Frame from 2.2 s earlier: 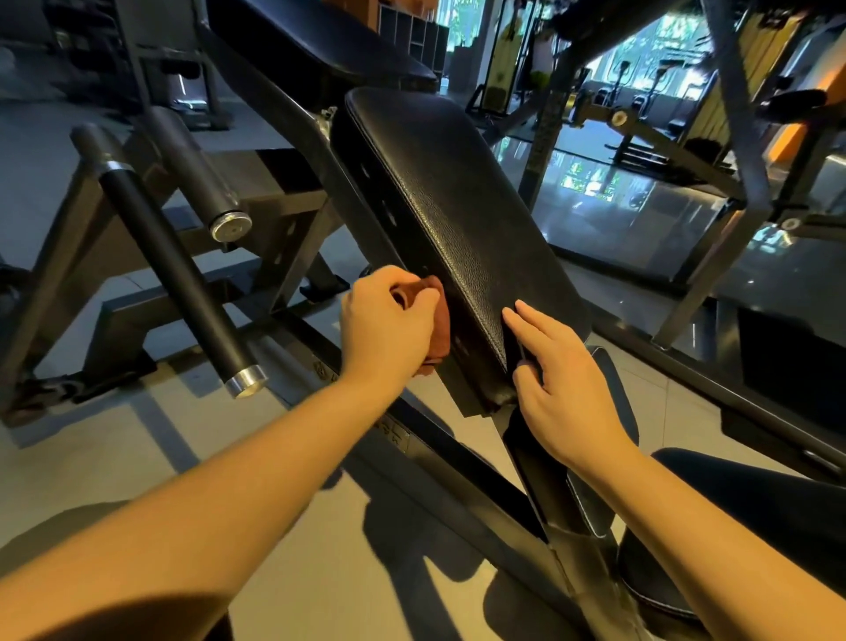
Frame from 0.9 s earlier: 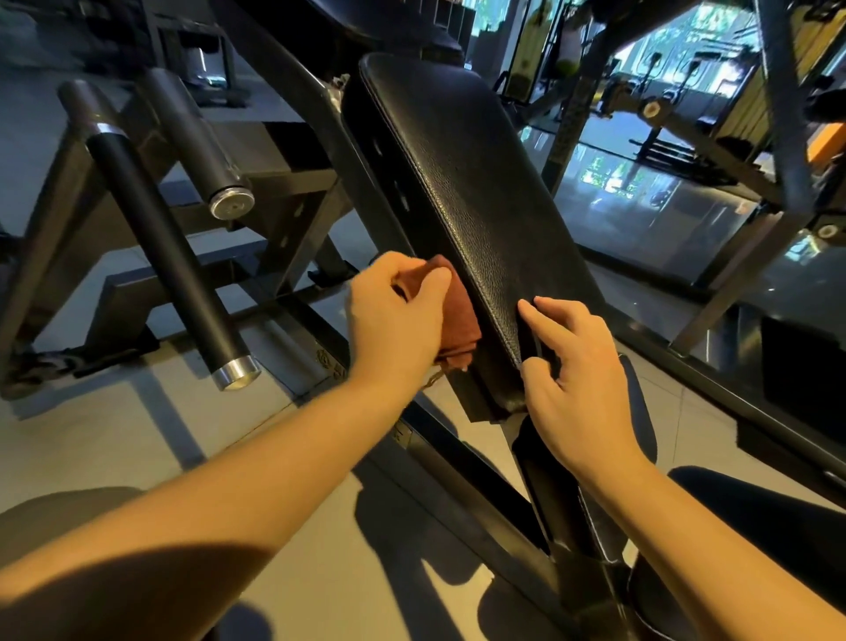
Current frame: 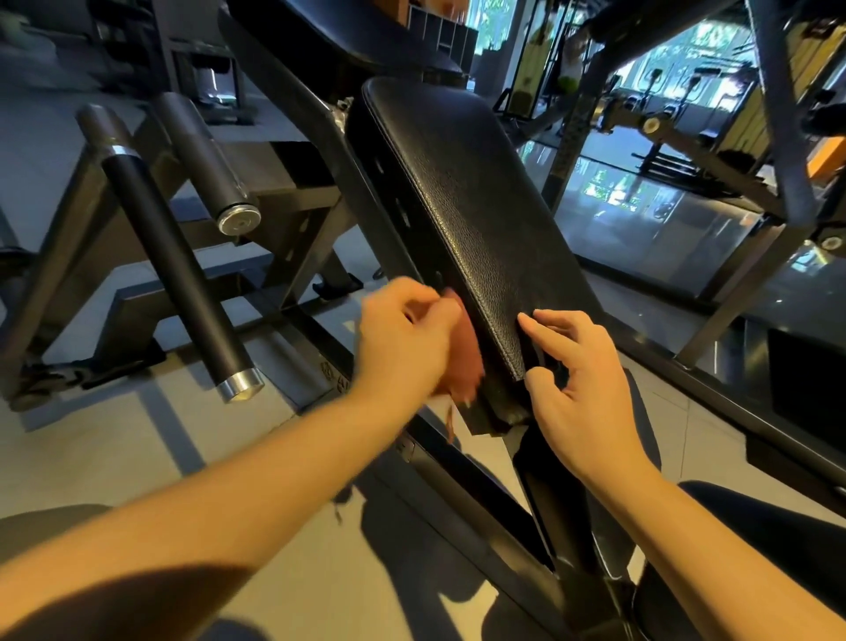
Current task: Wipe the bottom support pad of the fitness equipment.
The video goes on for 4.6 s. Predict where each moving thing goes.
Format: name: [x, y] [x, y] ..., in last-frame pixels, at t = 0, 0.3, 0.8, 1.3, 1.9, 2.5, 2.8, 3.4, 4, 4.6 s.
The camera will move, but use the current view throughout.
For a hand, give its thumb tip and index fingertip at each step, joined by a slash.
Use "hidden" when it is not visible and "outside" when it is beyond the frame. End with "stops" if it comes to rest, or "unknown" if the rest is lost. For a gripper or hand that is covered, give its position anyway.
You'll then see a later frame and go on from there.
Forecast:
small reddish-brown cleaning cloth: [463, 350] [481, 375] [469, 365] [466, 342] [461, 338] [422, 269] [469, 346] [421, 266] [414, 281] [416, 271]
left hand: [451, 299]/[449, 302] [472, 321]/[467, 329] [475, 329]/[473, 340] [475, 339]/[476, 342] [473, 332]/[473, 335] [417, 236]/[415, 237] [482, 341]/[483, 343] [419, 254]/[420, 256] [412, 257]/[411, 261] [431, 260]/[426, 259]

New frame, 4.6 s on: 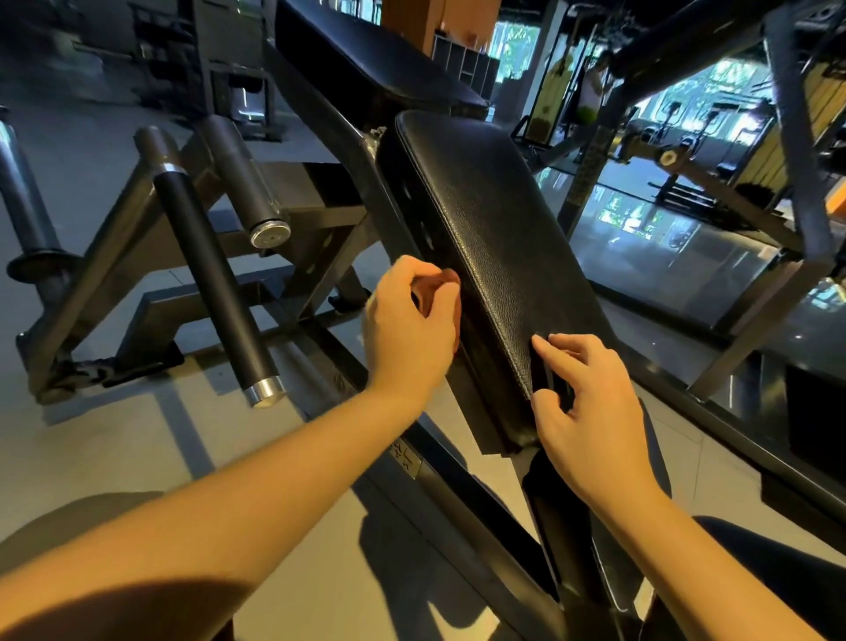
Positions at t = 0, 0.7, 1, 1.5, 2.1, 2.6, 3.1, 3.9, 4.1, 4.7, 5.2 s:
small reddish-brown cleaning cloth: [436, 291] [453, 304] [484, 352] [483, 352] [446, 352] [382, 286] [412, 297] [400, 201] [400, 224] [408, 208] [395, 179]
left hand: [451, 281]/[447, 280] [434, 284]/[416, 260] [471, 338]/[467, 325] [482, 345]/[475, 331] [443, 309]/[447, 304] [387, 248]/[390, 250] [416, 256]/[419, 256] [401, 182]/[401, 173] [413, 216]/[413, 210] [407, 184]/[408, 183] [385, 135]/[384, 135]
right hand: [540, 383]/[534, 333] [540, 385]/[534, 335] [538, 380]/[535, 333] [550, 372]/[534, 331] [520, 328]/[518, 281] [487, 307]/[495, 265] [438, 157]/[436, 125] [442, 163]/[437, 129] [443, 162]/[437, 126] [446, 161]/[440, 128] [446, 164]/[441, 132]

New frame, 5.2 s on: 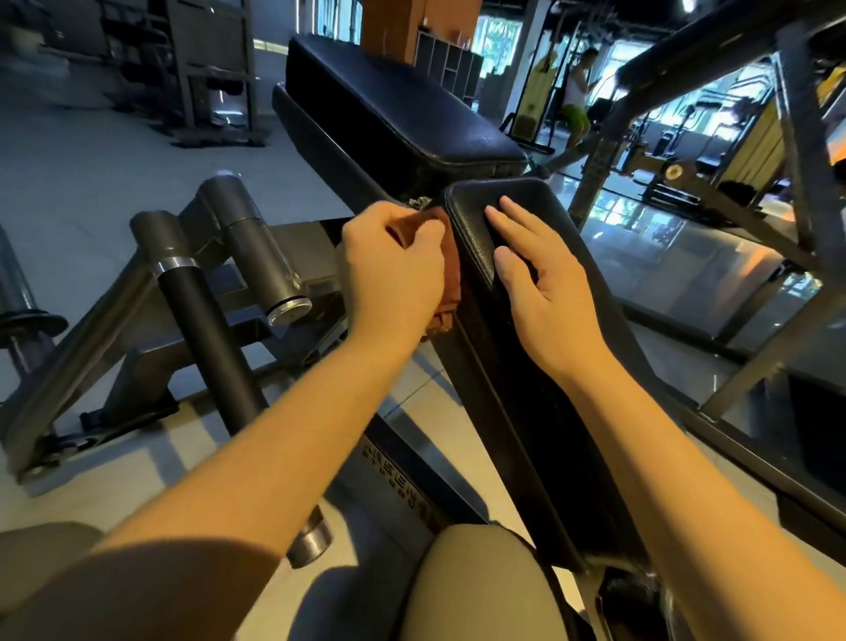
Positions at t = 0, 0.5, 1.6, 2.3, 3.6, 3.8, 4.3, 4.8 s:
small reddish-brown cleaning cloth: [446, 267] [440, 253] [473, 371] [454, 303] [469, 335] [432, 248] [396, 222] [427, 203]
left hand: [435, 217]/[434, 218] [425, 197]/[423, 202] [465, 312]/[464, 318] [448, 248]/[447, 251] [467, 276]/[467, 281] [425, 191]/[423, 200] [380, 161]/[366, 154] [412, 193]/[405, 168]

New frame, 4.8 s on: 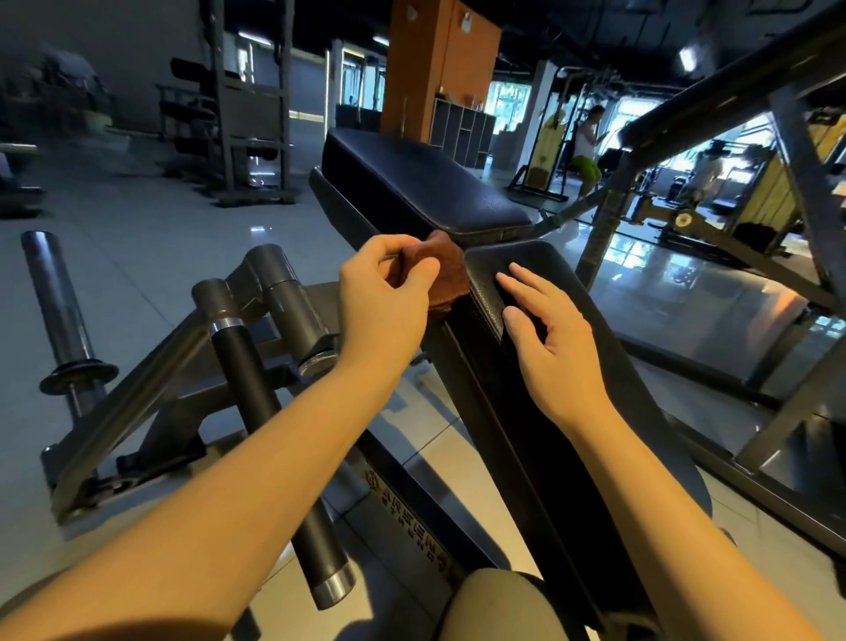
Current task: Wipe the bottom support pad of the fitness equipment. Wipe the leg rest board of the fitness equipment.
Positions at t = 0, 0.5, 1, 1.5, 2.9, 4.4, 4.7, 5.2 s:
small reddish-brown cleaning cloth: [443, 270] [449, 357] [533, 452] [506, 398] outside hidden hidden hidden
left hand: [430, 262]/[424, 242] [428, 335]/[423, 315] [524, 450]/[524, 426] [502, 390]/[496, 377] outside unknown
right hand: [511, 305]/[502, 268] [523, 311]/[502, 275] [526, 311]/[506, 277] [528, 312]/[506, 280] outside unknown

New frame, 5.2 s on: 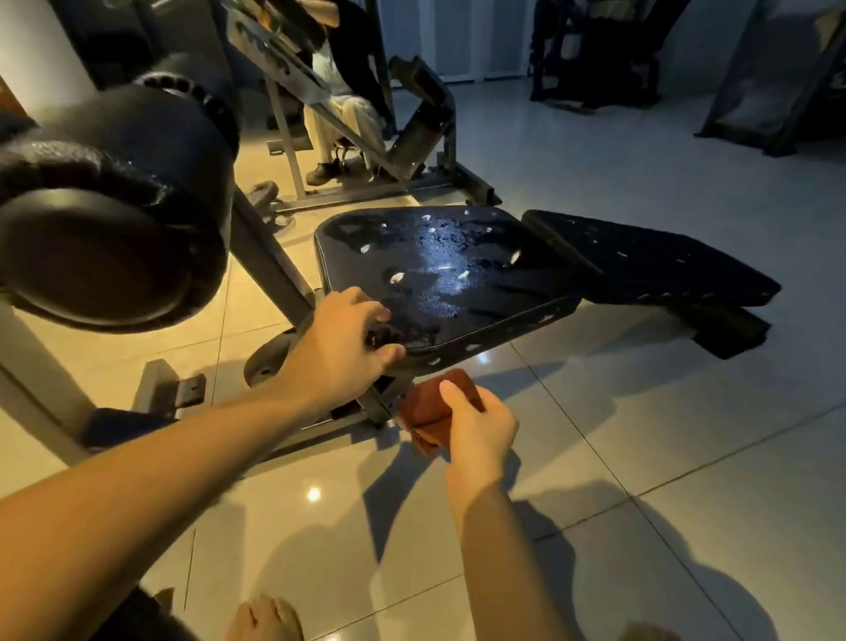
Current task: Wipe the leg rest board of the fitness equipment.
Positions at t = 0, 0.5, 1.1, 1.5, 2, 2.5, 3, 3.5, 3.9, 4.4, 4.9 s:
small reddish-brown cleaning cloth: [432, 407] [428, 382] [433, 389] [426, 398] [427, 398] [415, 394] [408, 404] [417, 397] [424, 396] [481, 362] [473, 365]
left hand: [404, 342]/[390, 313] [406, 345]/[374, 317] [408, 342]/[372, 319] [409, 345]/[370, 325] stops
right hand: [450, 382]/[452, 383] [437, 361]/[443, 360] [454, 360]/[453, 364] [446, 362]/[448, 369] [445, 362]/[445, 372] [436, 364]/[428, 374] [424, 373]/[421, 380] [433, 368]/[429, 373] [441, 366]/[437, 373] [483, 336]/[482, 343] [486, 347]/[487, 342]

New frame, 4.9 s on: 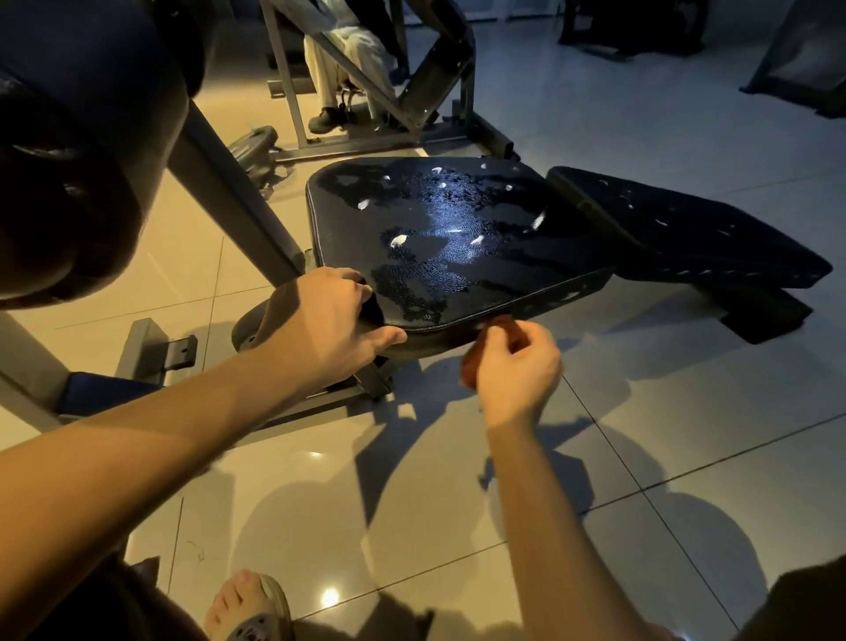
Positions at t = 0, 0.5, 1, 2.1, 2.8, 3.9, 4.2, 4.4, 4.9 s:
small reddish-brown cleaning cloth: [484, 348] [501, 336] [506, 328] [471, 343] [530, 320] [492, 335] [553, 314] [472, 347] [490, 341]
left hand: [407, 326]/[361, 303] [408, 325]/[363, 302] [403, 334]/[363, 303] [413, 331]/[369, 298] [439, 328]/[381, 294] [437, 327]/[378, 291] stops
right hand: [500, 328]/[501, 322] [505, 326]/[505, 327] [500, 325]/[501, 323] [475, 337]/[483, 327] [526, 320]/[527, 318] [487, 329]/[490, 323] [549, 317]/[550, 311] [469, 342]/[473, 336] [484, 338]/[487, 331]

